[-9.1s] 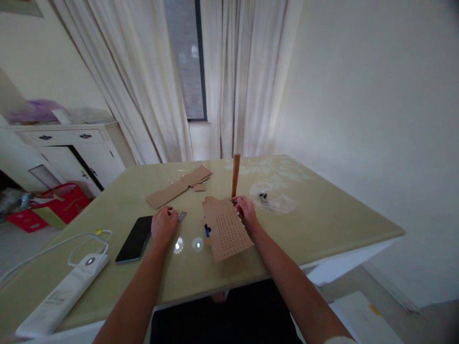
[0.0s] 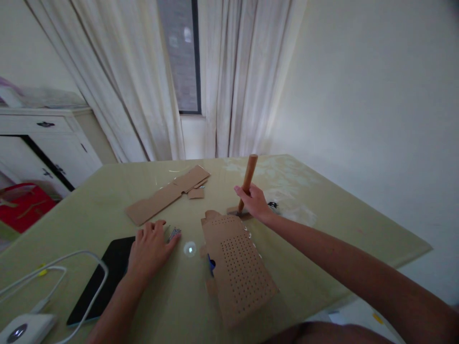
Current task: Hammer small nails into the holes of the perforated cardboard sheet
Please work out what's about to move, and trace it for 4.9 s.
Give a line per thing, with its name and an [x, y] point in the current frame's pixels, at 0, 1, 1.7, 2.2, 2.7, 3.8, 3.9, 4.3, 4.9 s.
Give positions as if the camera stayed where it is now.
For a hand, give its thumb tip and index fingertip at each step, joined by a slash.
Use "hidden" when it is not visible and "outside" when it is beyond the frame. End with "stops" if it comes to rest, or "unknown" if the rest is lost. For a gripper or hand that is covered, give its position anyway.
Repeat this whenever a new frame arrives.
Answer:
wooden-handled hammer: [246, 187] [265, 208] [274, 222] [279, 251] [279, 253] [263, 250] [263, 250] [265, 249] [279, 251]
small metal nail: hidden hidden hidden hidden [200, 216] [212, 226] [212, 226] [210, 224] [214, 228]
left hand: [176, 232]/[164, 224] [176, 230]/[174, 231] [176, 228]/[176, 232] [178, 227]/[177, 231] [197, 211]/[194, 210] [208, 223]/[213, 222] [209, 223]/[213, 222] [207, 222]/[211, 221] [211, 220]/[212, 225]
right hand: [233, 189]/[241, 196] [256, 189]/[256, 187] [256, 196]/[251, 195] [256, 209]/[260, 220] [258, 219]/[264, 233] [248, 229]/[252, 245] [248, 230]/[253, 245] [248, 228]/[254, 242] [249, 233]/[257, 232]

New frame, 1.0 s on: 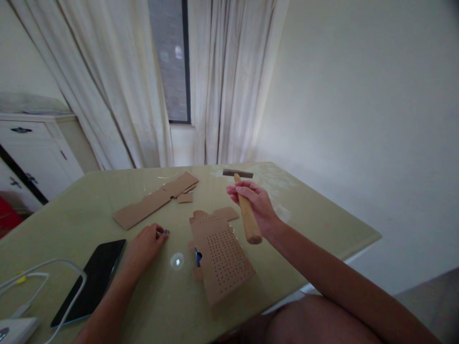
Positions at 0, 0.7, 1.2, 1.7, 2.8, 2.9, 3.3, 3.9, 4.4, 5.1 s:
perforated cardboard sheet: [221, 255] [221, 255] [221, 255] [221, 255] [221, 255] [221, 255] [221, 255] [224, 264] [227, 279] [229, 278]
wooden-handled hammer: [245, 204] [250, 214] [253, 235] [253, 237] [242, 237] [242, 237] [244, 236] [258, 242] [255, 247] [252, 248]
small metal nail: hidden hidden hidden [188, 216] [199, 225] [199, 225] [198, 224] [202, 227] [208, 231] [206, 229]
left hand: [165, 233]/[162, 235] [165, 230]/[165, 235] [167, 230]/[166, 234] [186, 211]/[183, 211] [196, 221]/[200, 221] [197, 221]/[201, 221] [196, 221]/[199, 220] [199, 219]/[200, 224] [205, 223]/[205, 229] [199, 223]/[201, 222]
right hand: [237, 188]/[237, 187] [236, 193]/[233, 194] [236, 203]/[240, 214] [237, 211]/[243, 224] [229, 220]/[233, 235] [229, 220]/[234, 235] [229, 219]/[235, 233] [233, 228]/[241, 228] [229, 235]/[238, 233] [225, 238]/[235, 233]

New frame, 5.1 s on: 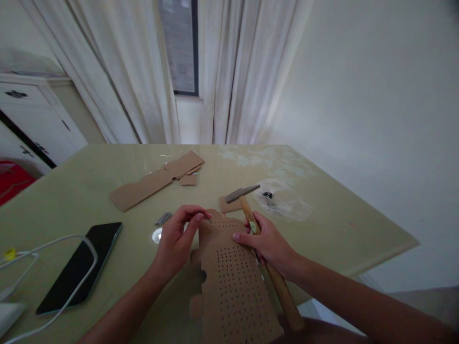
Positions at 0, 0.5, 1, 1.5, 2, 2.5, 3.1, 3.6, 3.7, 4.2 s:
wooden-handled hammer: [263, 248] [263, 249] [263, 249] [263, 249] [263, 249] [267, 242] [249, 222] [253, 216] [253, 225] [253, 222]
small metal nail: [209, 220] [211, 225] [211, 226] [212, 228] stops
left hand: [201, 214]/[204, 213] [208, 219]/[214, 217] [206, 220]/[212, 219] [206, 220]/[212, 221] [207, 220]/[212, 223] [209, 223]/[212, 225] [209, 224]/[211, 227] stops
right hand: [231, 234]/[244, 227] [231, 235]/[243, 227] [232, 234]/[243, 227] [231, 234]/[243, 227] [231, 233]/[242, 227] [242, 216]/[248, 223] [243, 229]/[251, 237] [248, 225]/[256, 233] stops

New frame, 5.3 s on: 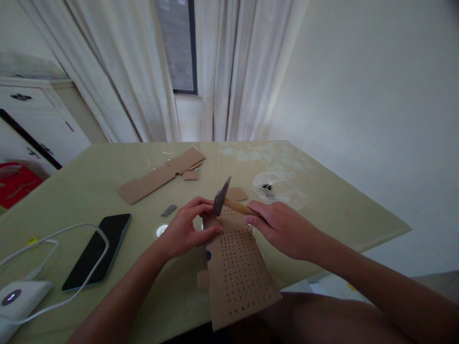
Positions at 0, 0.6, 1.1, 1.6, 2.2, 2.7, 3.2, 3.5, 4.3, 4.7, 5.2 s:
wooden-handled hammer: [251, 212] [250, 210] [256, 201] [257, 203] [257, 204] [258, 204] [258, 205] [257, 205] [257, 206] stops
small metal nail: hidden hidden hidden hidden [170, 207] [216, 210] stops
left hand: [220, 228]/[220, 215] [220, 227]/[219, 212] [167, 206]/[162, 209] [169, 211]/[164, 214] [168, 206]/[164, 210] [213, 207]/[214, 205] [214, 210]/[217, 208] [215, 211]/[219, 211] stops
right hand: [247, 217]/[253, 224] [246, 214]/[251, 221] [248, 205]/[262, 218] [249, 206]/[263, 218] [248, 209]/[262, 221] [250, 208]/[262, 220] [250, 208]/[263, 220] [250, 209]/[263, 221] [249, 210]/[264, 222] [248, 211]/[261, 223] [248, 214]/[259, 225]

